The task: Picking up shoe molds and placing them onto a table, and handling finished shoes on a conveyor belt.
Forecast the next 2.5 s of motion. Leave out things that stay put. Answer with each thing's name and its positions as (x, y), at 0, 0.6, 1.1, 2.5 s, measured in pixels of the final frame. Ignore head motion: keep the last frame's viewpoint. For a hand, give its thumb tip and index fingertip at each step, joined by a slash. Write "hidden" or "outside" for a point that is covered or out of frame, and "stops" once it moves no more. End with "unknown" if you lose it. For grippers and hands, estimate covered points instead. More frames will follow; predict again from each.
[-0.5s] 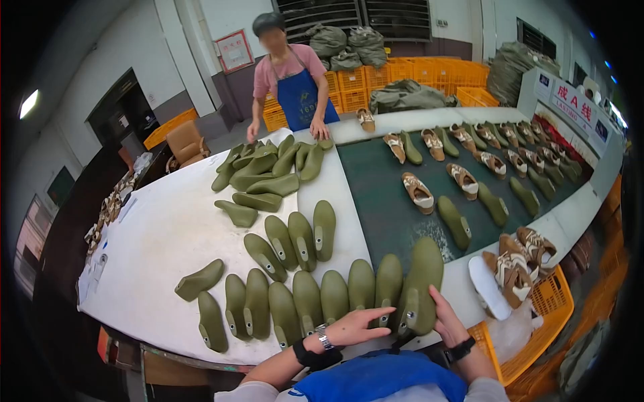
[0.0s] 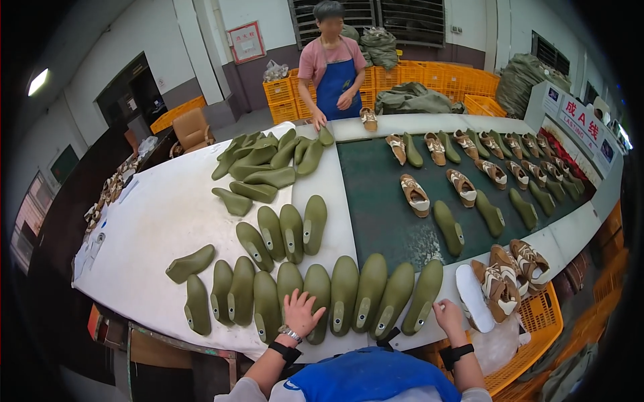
green plastic shoe mold: (423, 296) (429, 291) (419, 252) (400, 231)
left hand: (321, 310)/(312, 298) (313, 308)/(305, 302) (310, 310)/(303, 303) (304, 303)/(299, 299)
right hand: (432, 307)/(437, 307) (432, 317)/(443, 299) (432, 253)/(428, 256) (499, 317)/(499, 324)

